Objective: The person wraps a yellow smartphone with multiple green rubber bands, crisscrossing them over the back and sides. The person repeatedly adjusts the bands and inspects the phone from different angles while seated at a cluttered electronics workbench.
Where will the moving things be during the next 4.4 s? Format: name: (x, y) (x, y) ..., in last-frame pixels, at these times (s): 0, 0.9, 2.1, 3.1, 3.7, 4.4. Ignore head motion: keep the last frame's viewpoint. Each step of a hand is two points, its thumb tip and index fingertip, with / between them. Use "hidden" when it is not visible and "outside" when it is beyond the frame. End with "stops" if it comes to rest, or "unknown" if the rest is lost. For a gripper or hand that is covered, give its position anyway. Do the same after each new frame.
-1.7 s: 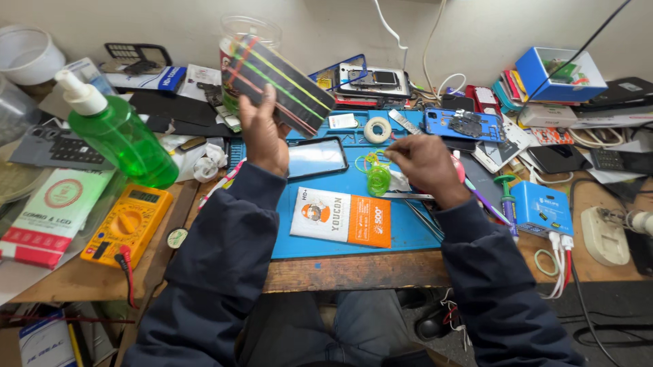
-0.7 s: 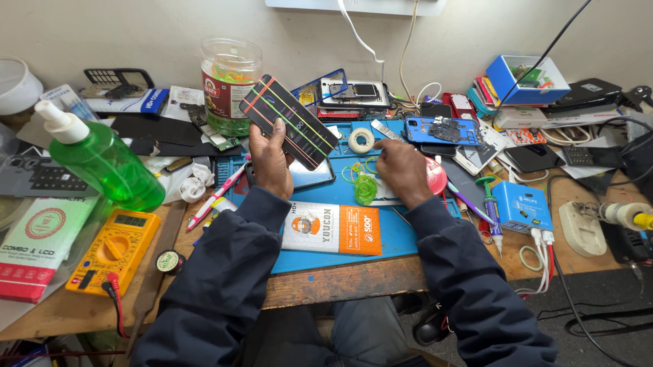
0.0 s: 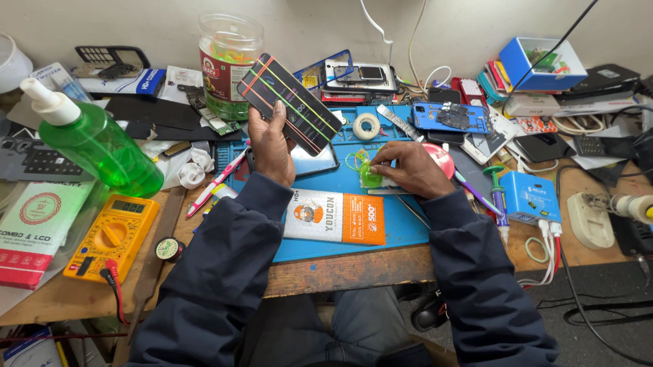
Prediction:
yellow smartphone with black screen: (290, 104) (349, 176) (341, 149) (340, 202) (335, 197) (329, 201)
green rubber band: (371, 167) (387, 136) (389, 111) (387, 187) (374, 195) (359, 181)
left hand: (279, 105)/(271, 90) (351, 147)/(364, 145) (332, 131)/(340, 116) (354, 193)/(358, 189) (357, 190)/(368, 173) (364, 197)/(356, 185)
right hand: (373, 171)/(372, 165) (398, 136)/(399, 131) (398, 132)/(387, 106) (392, 195)/(389, 168) (382, 211)/(381, 200) (372, 210)/(361, 214)

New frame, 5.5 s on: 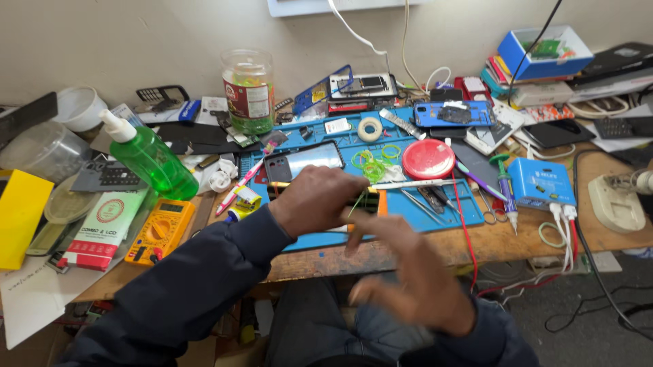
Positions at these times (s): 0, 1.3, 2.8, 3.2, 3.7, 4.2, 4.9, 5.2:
yellow smartphone with black screen: (326, 198) (335, 196) (338, 180) (342, 186) (372, 183) (332, 137) (322, 151) (349, 173)
green rubber band: (357, 203) (356, 184) (361, 149) (361, 150) (361, 142) (326, 98) (321, 113) (363, 135)
left hand: (368, 214)/(356, 198) (365, 209)/(360, 186) (364, 159)/(366, 151) (362, 154)/(366, 145) (341, 146)/(350, 128) (318, 131)/(327, 125) (313, 139)/(323, 143) (335, 153)/(352, 159)
right hand: (355, 294)/(357, 206) (350, 297)/(361, 246) (388, 175)/(387, 155) (386, 165)/(387, 146) (388, 176)/(380, 151) (387, 140)/(382, 128) (381, 148)/(381, 152) (380, 145)/(377, 152)

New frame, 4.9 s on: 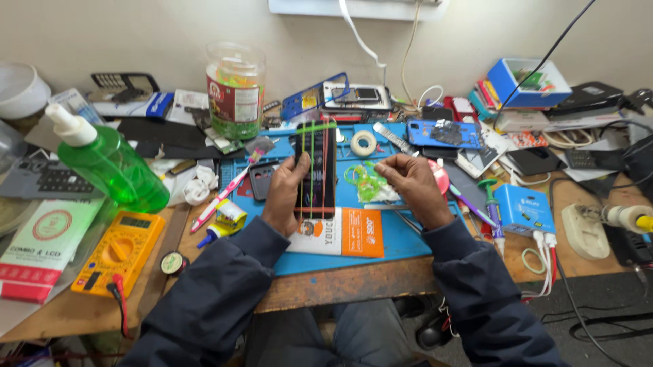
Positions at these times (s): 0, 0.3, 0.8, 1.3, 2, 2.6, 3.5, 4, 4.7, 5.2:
yellow smartphone with black screen: (316, 168) (345, 194) (323, 184) (334, 191) (346, 199) (346, 211) (343, 215) (302, 181) (306, 182) (310, 182)
green rubber band: (316, 127) (362, 153) (331, 137) (346, 147) (366, 162) (370, 176) (377, 197) (334, 150) (339, 154) (342, 157)
green rubber band: hidden hidden (382, 179) (363, 165) (369, 172) (368, 210) (359, 208) (386, 246) (376, 250) (368, 253)
left hand: (307, 155)/(317, 160) (332, 173)/(348, 179) (314, 169)/(328, 175) (325, 174)/(341, 174) (340, 186)/(353, 178) (357, 219)/(355, 201) (352, 202)/(348, 200) (312, 175)/(315, 166) (363, 264)/(357, 244) (323, 189)/(324, 174)
right hand: (378, 167)/(376, 171) (378, 165)/(373, 171) (389, 174)/(392, 171) (364, 170)/(358, 172) (387, 168)/(374, 152) (369, 226)/(378, 189) (371, 225)/(362, 231) (455, 331)/(445, 331) (418, 361)/(362, 274) (406, 332)/(404, 302)

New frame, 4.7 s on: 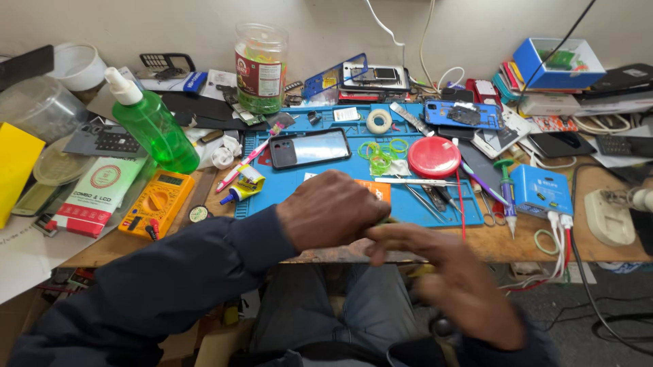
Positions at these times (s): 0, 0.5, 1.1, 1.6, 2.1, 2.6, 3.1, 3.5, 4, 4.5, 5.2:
yellow smartphone with black screen: (328, 155) (331, 155) (332, 165) (333, 174) (373, 222) (358, 207) (370, 215) (326, 181) (307, 185) (353, 184) (367, 186)
green rubber band: (358, 132) (361, 134) (362, 147) (363, 158) (402, 234) (394, 197) (390, 180) (330, 140) (304, 145) (357, 142) (379, 148)
green rubber band: (389, 230) (382, 231) (379, 237) (376, 242) (406, 235) (376, 208) (380, 199) (328, 161) (306, 164) (357, 162) (375, 166)
green rubber band: hidden hidden hidden hidden hidden hidden hidden hidden (395, 171) (389, 155) (398, 169)
left hand: (373, 229)/(370, 213) (341, 160)/(344, 149) (381, 235)/(371, 220) (345, 181)/(348, 167) (370, 229)/(366, 208) (375, 212)/(378, 192) (377, 203)/(381, 182) (328, 170)/(334, 157) (302, 175)/(308, 157) (347, 160)/(359, 165) (366, 161)/(379, 169)
right hand: (407, 282)/(369, 229) (412, 304)/(412, 279) (429, 278)/(383, 233) (381, 304)/(391, 286) (524, 292)/(432, 242) (387, 242)/(389, 233) (403, 215)/(411, 208) (422, 183)/(422, 170) (400, 171)/(400, 168) (412, 153)/(405, 154) (424, 152)/(417, 154)

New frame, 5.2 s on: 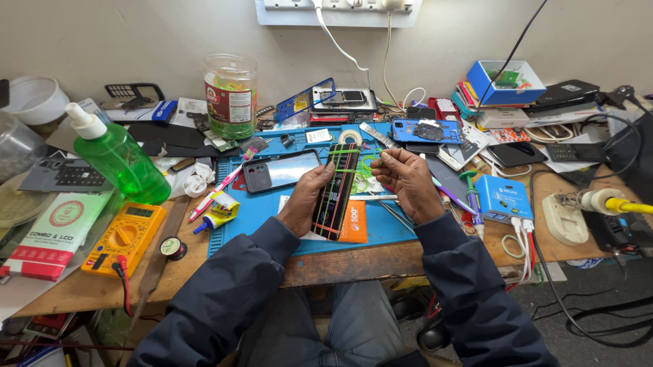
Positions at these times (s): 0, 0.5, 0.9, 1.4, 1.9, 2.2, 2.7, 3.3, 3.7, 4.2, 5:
yellow smartphone with black screen: (336, 191) (336, 196) (345, 197) (346, 204) (347, 205) (347, 203) (343, 194) (342, 202) (285, 162) (290, 183) (320, 211)
green rubber band: (344, 152) (348, 160) (380, 187) (379, 202) (379, 194) (379, 189) (378, 180) (381, 189) (310, 135) (299, 152) (357, 196)
green rubber band: (342, 170) (344, 177) (362, 192) (360, 203) (359, 198) (359, 194) (358, 188) (362, 196) (338, 188) (293, 173) (336, 205)
green rubber band: (365, 171) (390, 162) (377, 180) (388, 192) (348, 198) (355, 199) (352, 203) (346, 209) (374, 261) (388, 254) (353, 261)
left hand: (332, 166)/(346, 172) (335, 171)/(347, 179) (354, 195)/(357, 172) (335, 202)/(331, 191) (336, 204)/(342, 177) (334, 202)/(346, 188) (327, 187)/(331, 175) (345, 212)/(333, 198) (290, 167)/(294, 161) (293, 203)/(292, 182) (323, 223)/(328, 207)
right hand: (388, 153)/(382, 155) (420, 142)/(415, 139) (385, 184)/(379, 173) (398, 190)/(396, 176) (361, 205)/(356, 193) (368, 200)/(367, 191) (362, 227)/(362, 222) (353, 223)/(349, 219) (404, 312)/(411, 296) (501, 289)/(437, 256) (363, 318)/(366, 296)

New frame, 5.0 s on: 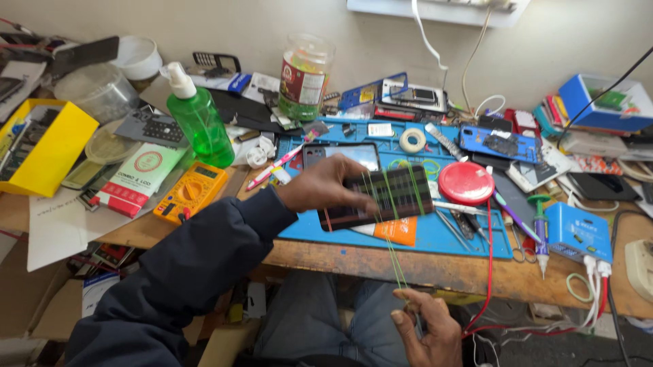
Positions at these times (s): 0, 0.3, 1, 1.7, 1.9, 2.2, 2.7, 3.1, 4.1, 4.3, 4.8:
yellow smartphone with black screen: (373, 198) (354, 157) (399, 236) (364, 180) (372, 189) (386, 241) (386, 222) (396, 224) (393, 220) stops
green rubber band: (415, 190) (388, 131) (439, 240) (397, 154) (390, 161) (424, 252) (423, 204) (422, 191) (433, 216) (432, 216) (426, 213)
green rubber band: (391, 195) (365, 149) (412, 237) (374, 171) (376, 183) (400, 244) (400, 214) (406, 209) (408, 220) stops
green rubber band: (393, 255) (398, 261) (384, 235) (395, 254) (417, 257) (405, 247) (386, 228) (393, 222) (390, 222) stops
left hand: (375, 211)/(381, 196) (352, 170)/(355, 159) (383, 242)/(387, 223) (358, 194)/(364, 176) (369, 207)/(371, 185) (369, 244)/(373, 227) (387, 229)/(396, 205) (394, 229)/(397, 205) (383, 229)/(376, 203) (382, 231)/(381, 204) (381, 230)/(382, 205)
right hand: (395, 312)/(402, 292) (448, 315)/(435, 311) (368, 317)/(382, 263) (441, 321)/(428, 310) (518, 316)/(465, 290) (532, 302)/(436, 250) (400, 250)/(405, 243) (412, 245)/(426, 238) (428, 231)/(437, 214) (427, 232)/(439, 214) (425, 229)/(435, 206)

